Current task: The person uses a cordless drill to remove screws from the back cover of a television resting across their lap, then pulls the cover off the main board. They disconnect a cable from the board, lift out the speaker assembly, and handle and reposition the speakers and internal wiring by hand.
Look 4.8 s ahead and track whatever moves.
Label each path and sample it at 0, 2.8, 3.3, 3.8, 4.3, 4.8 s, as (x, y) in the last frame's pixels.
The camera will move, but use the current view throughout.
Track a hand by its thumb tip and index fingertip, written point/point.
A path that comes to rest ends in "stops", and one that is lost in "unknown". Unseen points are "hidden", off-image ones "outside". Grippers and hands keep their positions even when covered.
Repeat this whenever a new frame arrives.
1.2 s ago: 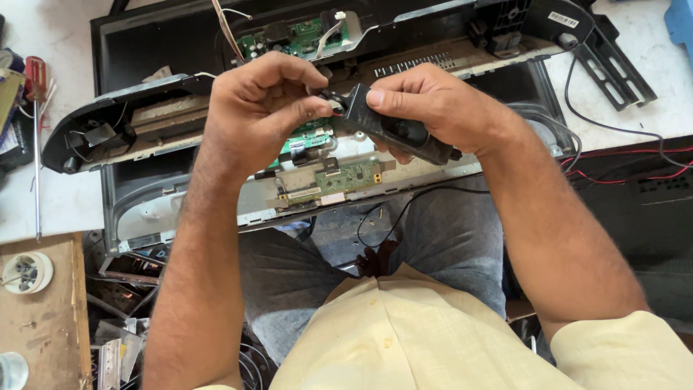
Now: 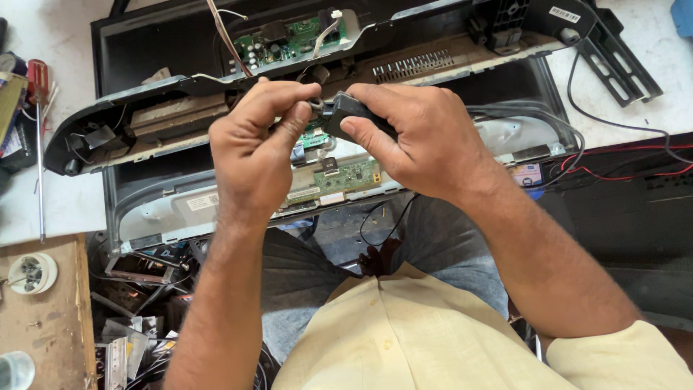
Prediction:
black plastic TV back cover: (314, 82) hidden (296, 73) (300, 79) (303, 81) (294, 91)
black rectangular speaker: (370, 121) (375, 64) stops
dusty black rectangular speaker: (180, 115) hidden (176, 119) (179, 119) (179, 125) (172, 135)

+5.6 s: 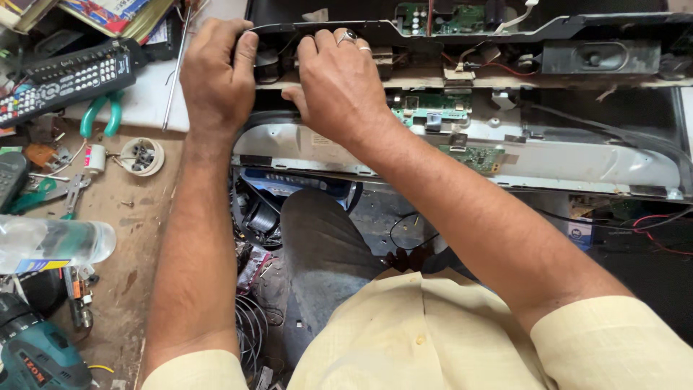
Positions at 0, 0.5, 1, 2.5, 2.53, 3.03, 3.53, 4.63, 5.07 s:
black plastic TV back cover: (460, 54) (451, 35) (449, 43) (466, 55) (467, 54) (470, 55) (481, 54) (474, 57) (462, 69)
dusty black rectangular speaker: (344, 61) (343, 56) (343, 62) (349, 58) (353, 56) (375, 53) (378, 57) (380, 98) (386, 101)
left hand: outside (267, 6)/(249, 11) (255, 10)/(242, 10) (312, 69)/(310, 33) (313, 70)/(311, 35) (401, 86)/(375, 44) (422, 57)/(377, 56) (386, 89)/(401, 83) (367, 43)/(413, 78)
right hand: (267, 89)/(298, 45) (245, 76)/(291, 28) (254, 101)/(293, 43) (356, 80)/(340, 16) (356, 80)/(340, 16) (437, 72)/(428, 27) (411, 59)/(416, 10) (467, 64)/(445, 14) (438, 117)/(445, 73)

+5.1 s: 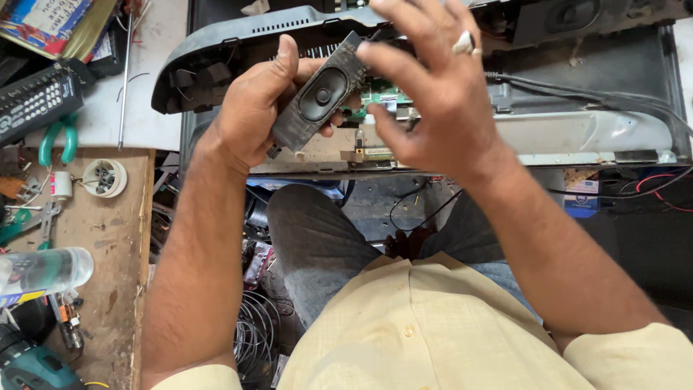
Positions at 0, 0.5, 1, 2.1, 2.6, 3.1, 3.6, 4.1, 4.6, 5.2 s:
black rectangular speaker: (572, 17) (572, 17) (572, 17) hidden (547, 56) (501, 118) (501, 120) (512, 115) (514, 114) (467, 127)
dusty black rectangular speaker: (321, 95) (328, 105) (331, 106) (315, 106) (324, 97) (339, 100) (340, 98) (348, 100) (347, 100) (431, 117)
left hand: (282, 37)/(350, 65) (285, 50)/(353, 73) (288, 49)/(356, 77) (328, 123)/(328, 79) (332, 95)/(343, 77) (345, 94)/(355, 82) (342, 100)/(358, 79) (350, 103)/(365, 77) (349, 104)/(364, 73) (430, 130)/(420, 80)
right hand: (379, 106)/(369, 60) (334, 158)/(328, 107) (334, 155)/(334, 113) unknown

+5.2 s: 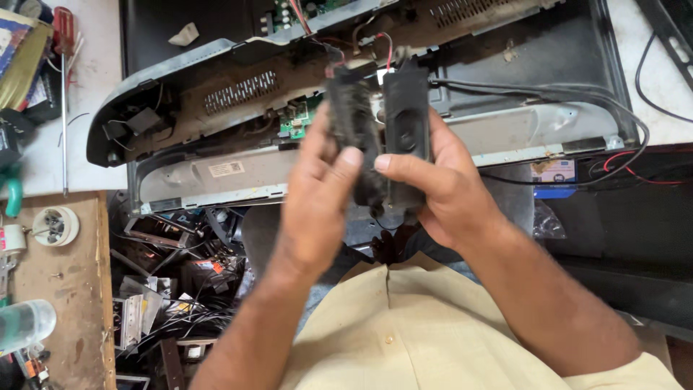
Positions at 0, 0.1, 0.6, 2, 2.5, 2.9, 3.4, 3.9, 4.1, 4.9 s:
black plastic TV back cover: (344, 52) (344, 52) (344, 52) (352, 50) (354, 50) (362, 46) (360, 51) (366, 54) (371, 48) (372, 46)
black rectangular speaker: (407, 134) (406, 140) (447, 141) (487, 100) (499, 108) (496, 114) (493, 117) (510, 118) (514, 117) (519, 113)
dusty black rectangular speaker: (355, 135) (373, 144) (416, 156) (448, 129) (457, 137) (455, 141) (452, 145) (461, 145) (461, 142) (466, 139)
left hand: (352, 151)/(343, 96) (365, 161)/(354, 112) (333, 73)/(335, 40) (345, 62)/(331, 65) (352, 65)/(344, 54) (320, 63)/(336, 26) (374, 61)/(375, 55) (382, 65)/(380, 54) (382, 64)/(383, 49) (377, 67)/(387, 37)
right hand: (383, 162)/(384, 110) (379, 167)/(384, 112) (412, 187)/(420, 115) (449, 156)/(435, 91) (454, 168)/(439, 97) (456, 169)/(441, 101) (455, 182)/(432, 109) (456, 179)/(438, 107) (455, 176)/(438, 103) (455, 171)/(446, 101)

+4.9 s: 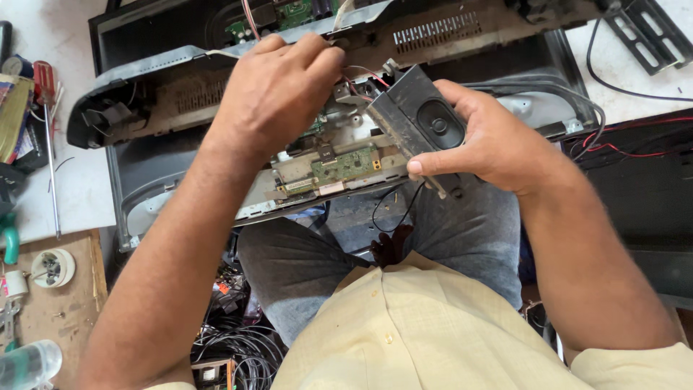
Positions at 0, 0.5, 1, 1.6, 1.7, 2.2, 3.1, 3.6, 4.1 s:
black plastic TV back cover: (321, 63) (311, 64) (302, 69) (295, 68) (294, 61) (290, 78) (299, 69) outside outside
black rectangular speaker: (435, 119) (437, 71) (429, 26) (429, 26) (429, 26) (429, 26) (473, 34) (458, 30) (450, 25)
dusty black rectangular speaker: (406, 145) (439, 94) (436, 58) (436, 58) (436, 58) (436, 58) (465, 70) (459, 62) (454, 42)
left hand: (330, 82)/(333, 53) (308, 81)/(318, 36) (309, 58)/(300, 30) (306, 57)/(289, 37) (305, 57)/(292, 37) (297, 81)/(294, 59) (285, 87)/(263, 26) outside outside
right hand: (413, 173)/(398, 106) (457, 113)/(438, 51) (369, 70)/(372, 39) (343, 47)/(343, 47) (352, 47)/(352, 45) (452, 100)/outside (469, 98)/(472, 21) (460, 94)/(466, 14) (448, 95)/(447, 6)

